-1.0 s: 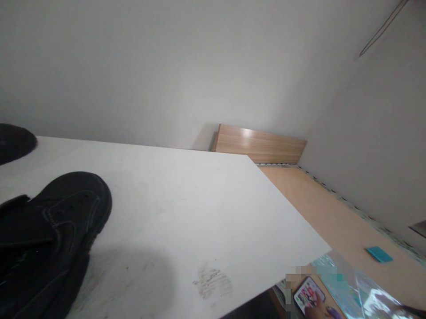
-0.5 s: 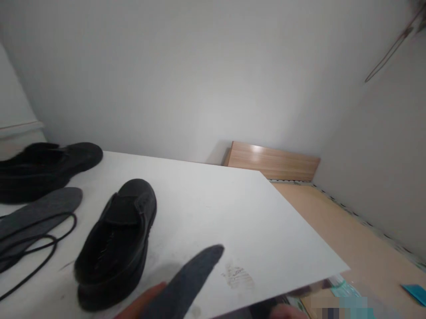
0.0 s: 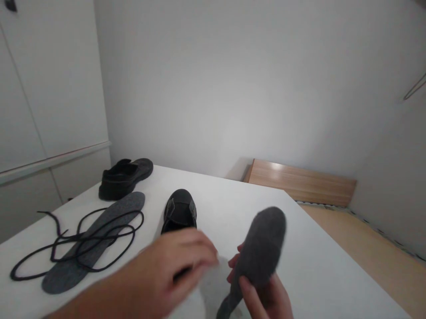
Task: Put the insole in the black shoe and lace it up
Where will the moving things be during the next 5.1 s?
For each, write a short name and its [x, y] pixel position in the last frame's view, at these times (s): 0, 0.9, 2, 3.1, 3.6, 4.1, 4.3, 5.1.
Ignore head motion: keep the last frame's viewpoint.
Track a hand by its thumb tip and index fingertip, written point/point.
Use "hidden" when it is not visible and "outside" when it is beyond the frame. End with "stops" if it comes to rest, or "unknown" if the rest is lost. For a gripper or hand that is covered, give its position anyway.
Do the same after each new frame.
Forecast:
black shoe: [180, 218] [217, 251] [219, 255] [214, 263] [210, 241] [208, 239] [207, 239] [208, 236]
gray insole: [256, 257] [245, 216] hidden hidden hidden hidden hidden hidden
black shoelace: [103, 239] [103, 239] [103, 239] [103, 239] [115, 237] [120, 231] [114, 225] [187, 186]
left hand: [205, 260]/[221, 267] [207, 206]/[214, 202] [206, 215]/[218, 209] [218, 213]/[220, 214] [98, 230]/[105, 225] [106, 222]/[105, 230] [112, 199]/[109, 206] [169, 160]/[170, 160]
right hand: [239, 280]/[233, 260] [255, 231]/[258, 239] [220, 235]/[213, 242] [222, 256]/[207, 237] [231, 235]/[217, 219] [221, 226]/[208, 234] [223, 229]/[211, 237] [198, 200]/[198, 209]

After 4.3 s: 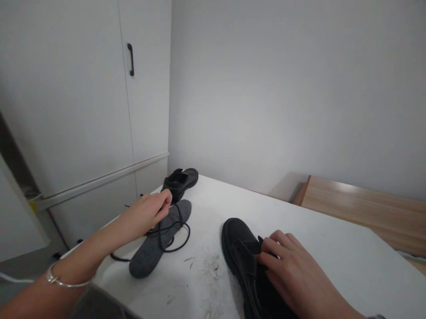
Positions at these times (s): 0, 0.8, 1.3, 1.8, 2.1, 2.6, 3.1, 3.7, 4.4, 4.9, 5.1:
black shoelace: [168, 227] [240, 207] [255, 204] [222, 212] [284, 199] [272, 190] [281, 220] [223, 223] [204, 217] [237, 173] [232, 177]
left hand: [170, 205]/[167, 211] [223, 180]/[223, 179] [217, 190]/[212, 197] [238, 171]/[235, 178] [278, 198]/[276, 205] [198, 169]/[203, 169] [208, 168]/[214, 172] [217, 178]/[231, 199] [203, 186]/[223, 199] [198, 167]/[194, 162] [198, 169]/[198, 163]
right hand: [275, 268]/[259, 273] [253, 230]/[252, 240] [307, 211]/[307, 212] [283, 217]/[280, 208] [269, 217]/[261, 229] [365, 219]/[373, 212] [372, 210]/[377, 204] [267, 209]/[259, 214] [207, 221]/[207, 227] [249, 184]/[248, 190] [239, 185]/[239, 190]

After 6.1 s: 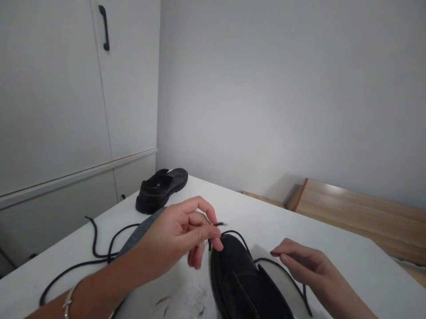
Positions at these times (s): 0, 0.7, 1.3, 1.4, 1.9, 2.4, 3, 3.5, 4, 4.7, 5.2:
black shoe: [245, 284] [251, 289] [250, 288] [250, 289] [255, 293] [252, 318] outside outside outside outside outside
black shoelace: [245, 244] [237, 234] [238, 234] [238, 234] [240, 234] [208, 250] [269, 267] [252, 256] [255, 257] hidden hidden
left hand: [222, 226]/[214, 226] [218, 275]/[227, 281] [203, 287]/[209, 294] [206, 286]/[213, 296] [223, 282]/[232, 277] [236, 277]/[231, 281] [266, 238]/[266, 240] [238, 226]/[231, 227] [238, 235]/[231, 234] [274, 253]/[257, 275] [292, 309]/[267, 262]
right hand: [278, 255]/[273, 258] [266, 268]/[264, 279] [264, 270]/[263, 277] [264, 269]/[263, 276] [271, 274]/[254, 258] [264, 270]/[248, 272] [270, 239]/[270, 243] [265, 244]/[261, 235] [271, 255]/[262, 255] unknown

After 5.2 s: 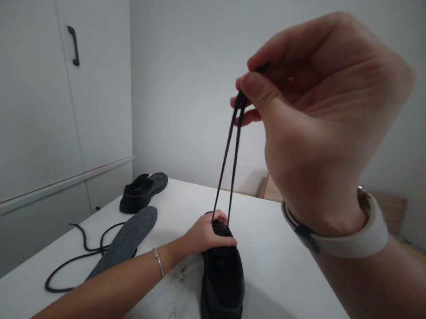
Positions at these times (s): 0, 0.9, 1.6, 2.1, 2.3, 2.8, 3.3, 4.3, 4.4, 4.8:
black shoe: [222, 266] [218, 245] [218, 245] [218, 245] [218, 245] [219, 238] [217, 240] [217, 245] [216, 247] [217, 249]
black shoelace: [231, 159] [243, 190] [224, 217] [219, 220] [220, 220] [219, 219] [221, 220] [220, 218] [221, 220] [226, 212]
left hand: [237, 246]/[227, 227] [276, 143]/[271, 150] [178, 173]/[182, 177] [204, 222]/[205, 226] [205, 224]/[207, 225] [206, 222]/[207, 222] [205, 220]/[215, 221] [205, 223]/[211, 227] [206, 224]/[212, 226] [220, 206]/[224, 208]
right hand: [248, 87]/[248, 85] [279, 117]/[289, 112] [275, 206]/[272, 204] [234, 226]/[231, 229] [231, 225]/[229, 227] [232, 225]/[226, 225] [227, 231]/[221, 226] [235, 236]/[222, 230] [235, 232]/[222, 230] [230, 206]/[224, 207]

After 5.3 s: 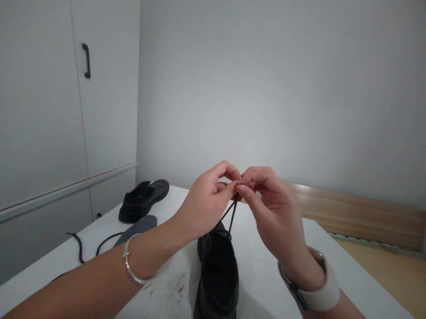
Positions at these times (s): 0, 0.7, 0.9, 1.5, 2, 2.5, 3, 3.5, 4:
black shoelace: [231, 213] [229, 220] [227, 224] [228, 225] [220, 235] [221, 237] [218, 237] [218, 235] [221, 233]
left hand: [246, 183]/[241, 184] [251, 195]/[246, 195] [254, 200]/[250, 199] [242, 199]/[240, 203] [183, 225]/[205, 214] [205, 240]/[201, 247] [195, 231]/[185, 238] [185, 219]/[172, 228] [188, 213]/[193, 213]
right hand: [241, 184]/[239, 188] [229, 217]/[227, 231] [232, 213]/[231, 223] [239, 212]/[235, 212] [268, 210]/[261, 213] [235, 240]/[234, 250] [237, 243]/[245, 261] [248, 240]/[253, 258] [248, 228]/[239, 233]

